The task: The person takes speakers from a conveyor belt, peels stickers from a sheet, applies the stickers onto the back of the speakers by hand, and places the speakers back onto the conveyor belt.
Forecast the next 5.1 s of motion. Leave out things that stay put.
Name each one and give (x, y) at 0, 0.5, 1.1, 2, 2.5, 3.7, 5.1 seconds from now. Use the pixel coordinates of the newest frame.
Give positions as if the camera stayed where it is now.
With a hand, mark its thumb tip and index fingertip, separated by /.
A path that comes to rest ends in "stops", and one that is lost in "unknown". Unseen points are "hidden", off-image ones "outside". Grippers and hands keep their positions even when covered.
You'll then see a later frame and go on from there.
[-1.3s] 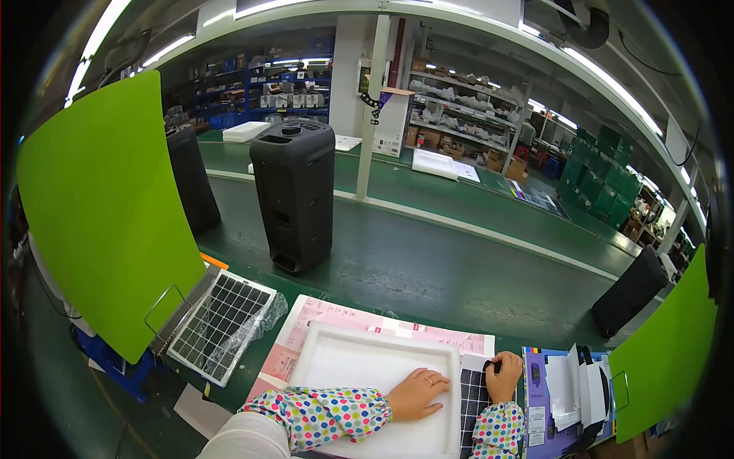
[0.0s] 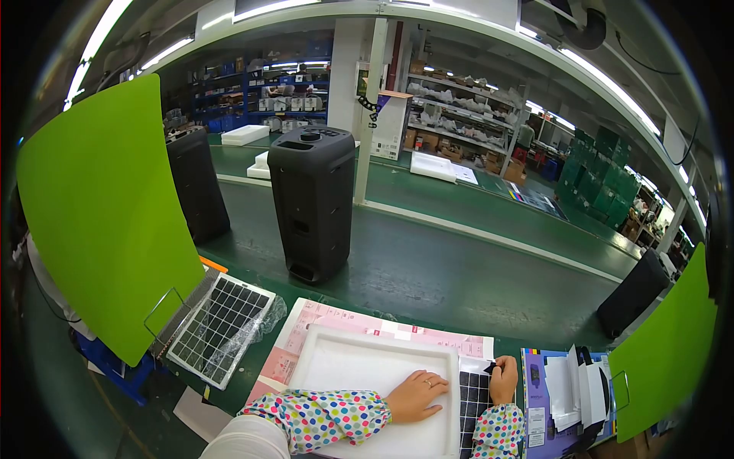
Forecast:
black speaker: (312, 204) (312, 204) (312, 204) (374, 219) (406, 335) (412, 355) (410, 349)
small black sticker: (490, 367) (491, 365) (491, 364) (510, 362) (483, 393) (485, 354) (416, 314)
right hand: (500, 369)/(499, 367) (501, 367)/(501, 365) (500, 365)/(501, 363) (506, 357)/(509, 354) (505, 404)/(489, 390) (501, 348)/(487, 344) (417, 301)/(419, 308)

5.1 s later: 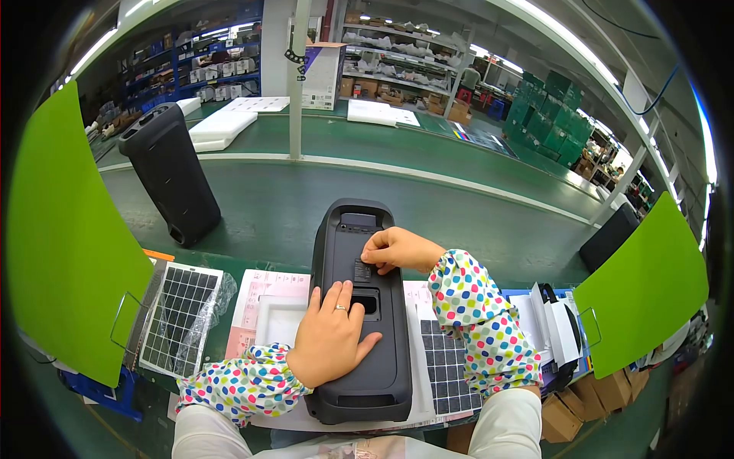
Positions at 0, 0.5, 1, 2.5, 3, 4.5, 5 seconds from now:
black speaker: (360, 310) hidden hidden (359, 310) (357, 308) (365, 168) (384, 181)
right hand: (360, 257)/(365, 262) (360, 258)/(365, 262) (360, 257)/(365, 263) (363, 263)/(369, 261) (365, 258)/(372, 221) (358, 118)/(383, 93) (384, 144)/(399, 116)

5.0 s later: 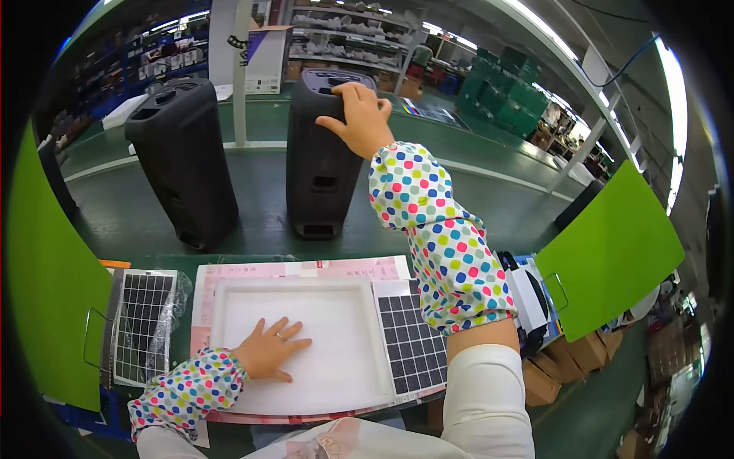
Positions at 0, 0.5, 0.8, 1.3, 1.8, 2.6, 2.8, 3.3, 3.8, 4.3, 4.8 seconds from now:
black speaker: (326, 158) (352, 152) stops
black speaker: (186, 163) (186, 163) (186, 163) (186, 163) (186, 163) (186, 163) (186, 163) (220, 165) (290, 224) (312, 293) (306, 291)
small black sticker: hidden hidden hidden hidden (436, 255) (299, 232) hidden hidden hidden hidden hidden
small black sticker: hidden (418, 284) (418, 288) (426, 297) hidden hidden hidden (194, 74) (306, 49) (313, 157) (306, 240)
left hand: (293, 379)/(308, 341) (390, 342)/(402, 311) (400, 338)/(404, 306) (398, 339)/(404, 308) (516, 431)/(523, 427) outside outside (240, 297)/(237, 277) (281, 373)/(261, 359) (311, 414)/(292, 399) (318, 326)/(298, 286)
right hand: (323, 120)/(338, 90) (414, 284)/(413, 271) (417, 290)/(417, 281) (422, 292)/(425, 289) (446, 258)/(445, 254) (311, 234)/(308, 223) (236, 190)/(239, 154) (225, 113)/(198, 76) (305, 96)/(317, 46) (309, 194)/(319, 154) (304, 227)/(310, 231)

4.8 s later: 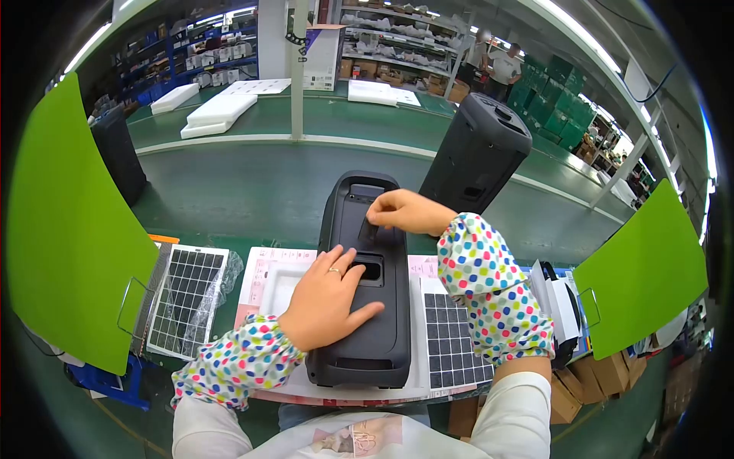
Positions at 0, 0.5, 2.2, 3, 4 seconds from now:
left hand: (373, 310)/(358, 271) (381, 297)/(354, 274) unknown
right hand: (368, 218)/(371, 223) (364, 225)/(368, 230) (363, 226)/(369, 229) (364, 227)/(370, 228) (369, 235)/(369, 218)

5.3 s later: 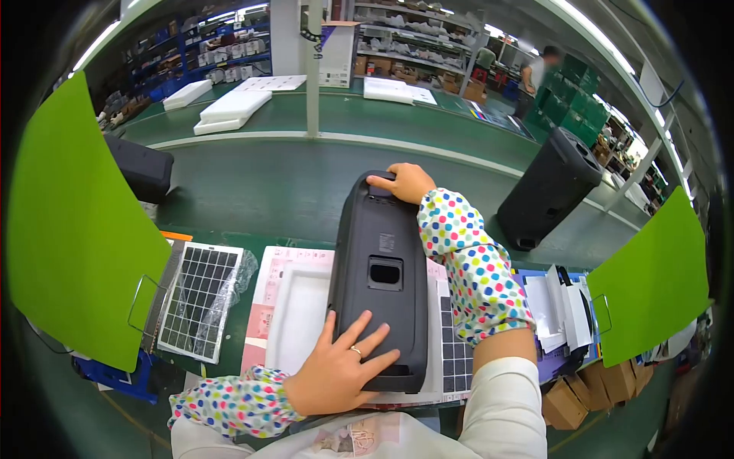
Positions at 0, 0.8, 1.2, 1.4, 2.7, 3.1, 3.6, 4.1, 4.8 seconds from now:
black speaker: (380, 281) (375, 142) stops
sheet of black stickers: (455, 342) (455, 342) (455, 342) (455, 342) (473, 345) stops
small black sticker: hidden hidden (492, 290) (492, 290) (511, 300) (511, 299) (512, 301) (513, 298) (518, 297)
left hand: (381, 402)/(394, 358) (343, 364)/(350, 328) (380, 361)/(394, 337) (397, 351)/(412, 340) (503, 301)/(499, 296) (504, 299)/(502, 292) (498, 299)/(494, 295) (483, 294)/(487, 288) (481, 287)/(483, 285)
right hand: (368, 180)/(390, 180) (361, 107)/(384, 86) (454, 184)/(459, 161) (494, 286)/(495, 268) (513, 302)/(512, 297) (515, 299)/(513, 297) (517, 299)/(516, 297) (518, 298)/(517, 296) (520, 296)/(520, 301)

